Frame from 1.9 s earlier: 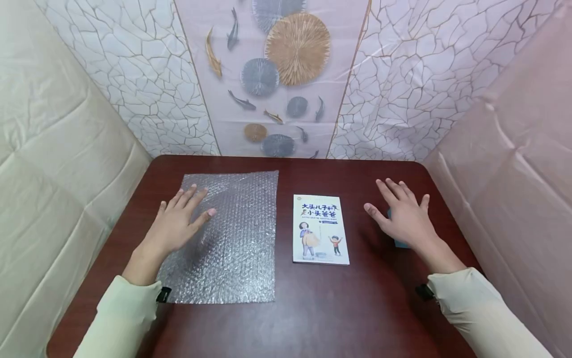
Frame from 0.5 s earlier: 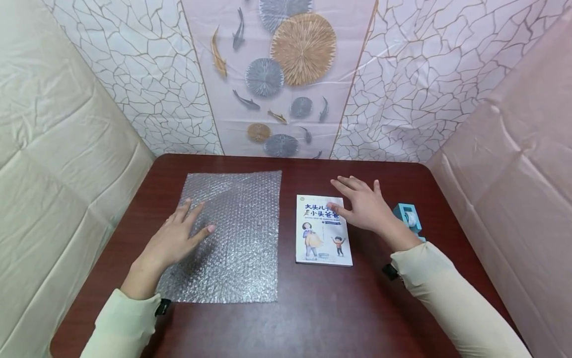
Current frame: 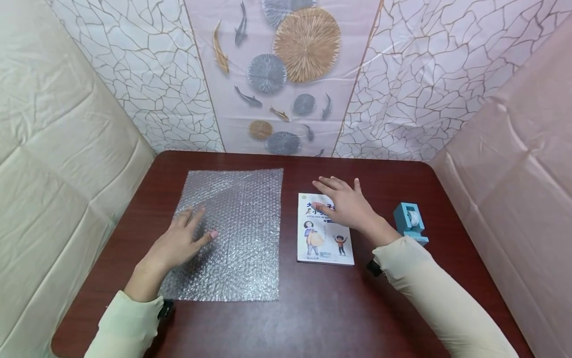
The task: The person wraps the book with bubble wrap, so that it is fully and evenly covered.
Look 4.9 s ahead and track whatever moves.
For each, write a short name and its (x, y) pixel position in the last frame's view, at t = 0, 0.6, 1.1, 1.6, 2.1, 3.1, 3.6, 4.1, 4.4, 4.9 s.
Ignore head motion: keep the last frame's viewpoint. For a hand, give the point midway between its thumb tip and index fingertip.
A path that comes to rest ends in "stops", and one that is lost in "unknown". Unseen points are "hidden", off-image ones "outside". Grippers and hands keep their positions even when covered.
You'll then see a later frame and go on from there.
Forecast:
left hand: (217, 220) (215, 226) (215, 231) (214, 237) (213, 240) (212, 244) (209, 247) (202, 254) (198, 259) (194, 258)
right hand: (319, 194) (299, 197) (288, 200) (283, 201) (277, 199) (274, 187) (275, 188) unknown

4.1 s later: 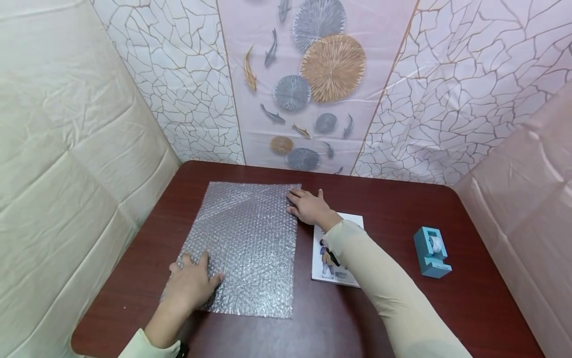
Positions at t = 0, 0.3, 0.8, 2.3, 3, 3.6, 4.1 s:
left hand: (219, 262) (215, 267) (211, 265) (203, 255) (203, 251) (201, 249) (198, 246)

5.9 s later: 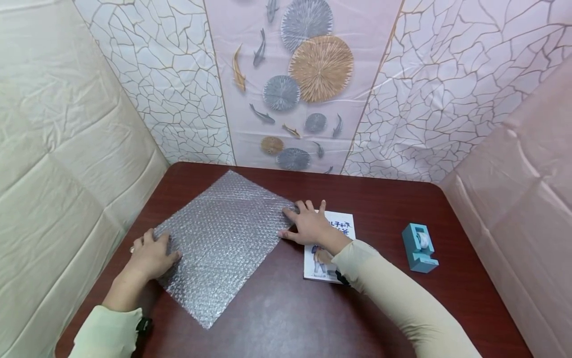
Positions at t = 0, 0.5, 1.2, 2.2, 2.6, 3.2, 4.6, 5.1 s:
left hand: (179, 241) (209, 221) (239, 211) (268, 216) (280, 223) (292, 236) (314, 241) (319, 245)
right hand: (286, 219) (305, 217) (338, 226) (361, 245) (362, 248) (359, 251) stops

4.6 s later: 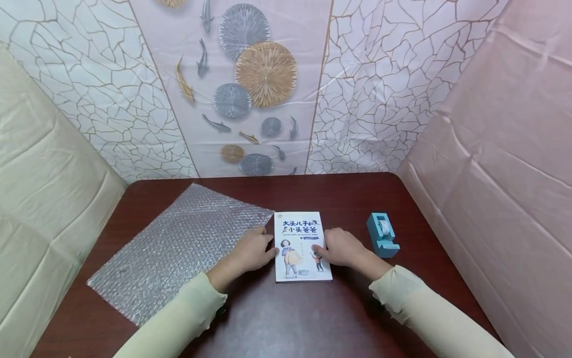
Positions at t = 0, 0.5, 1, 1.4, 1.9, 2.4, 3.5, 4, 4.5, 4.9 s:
left hand: (281, 243) (287, 246) (286, 245) (287, 242) (292, 243) (291, 240) (292, 236) (287, 235) (285, 235) (283, 237)
right hand: (324, 247) (325, 247) (325, 247) (325, 247) (326, 247) (326, 248) (327, 236) (327, 234) (327, 227) (323, 227)

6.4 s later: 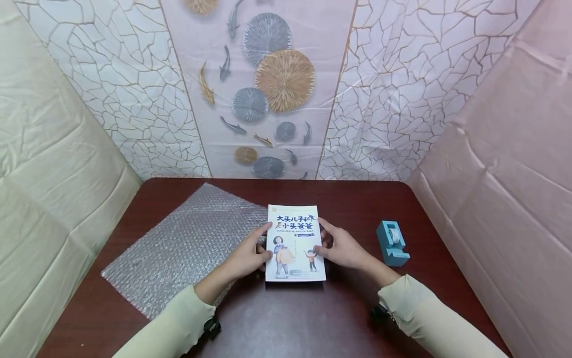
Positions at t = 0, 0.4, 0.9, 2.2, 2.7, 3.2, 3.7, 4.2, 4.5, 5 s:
white illustrated children's book: (294, 243) (289, 242) (284, 242) (277, 243) (272, 244) (270, 244) (267, 244) (264, 244) (263, 244) (260, 244)
left hand: (277, 237) (272, 237) (266, 235) (259, 237) (254, 238) (252, 239) (247, 240) (246, 240) stops
right hand: (321, 232) (316, 232) (311, 233) (304, 236) (300, 236) (298, 236) (294, 235) (292, 234) stops

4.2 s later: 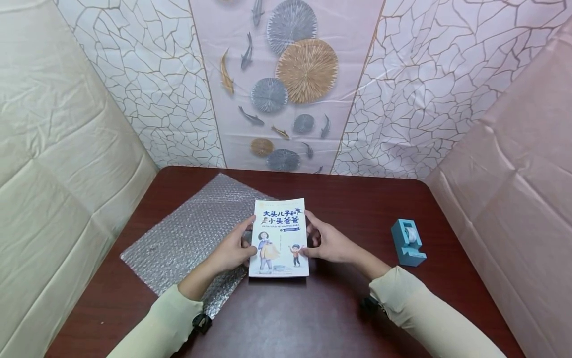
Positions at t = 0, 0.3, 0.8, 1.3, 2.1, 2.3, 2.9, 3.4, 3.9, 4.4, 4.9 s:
white illustrated children's book: (279, 238) (277, 237) (274, 237) (270, 235) (264, 235) (262, 234) (254, 233) (247, 234) (237, 233) (227, 232) (220, 233)
left hand: (261, 233) (260, 232) (256, 231) (253, 229) (246, 228) (244, 227) (237, 226) (229, 225) (219, 224) (209, 224) (203, 224)
right hand: (307, 229) (306, 229) (303, 227) (300, 224) (294, 223) (292, 223) (283, 227) (276, 227) (267, 225) (257, 225) (253, 227)

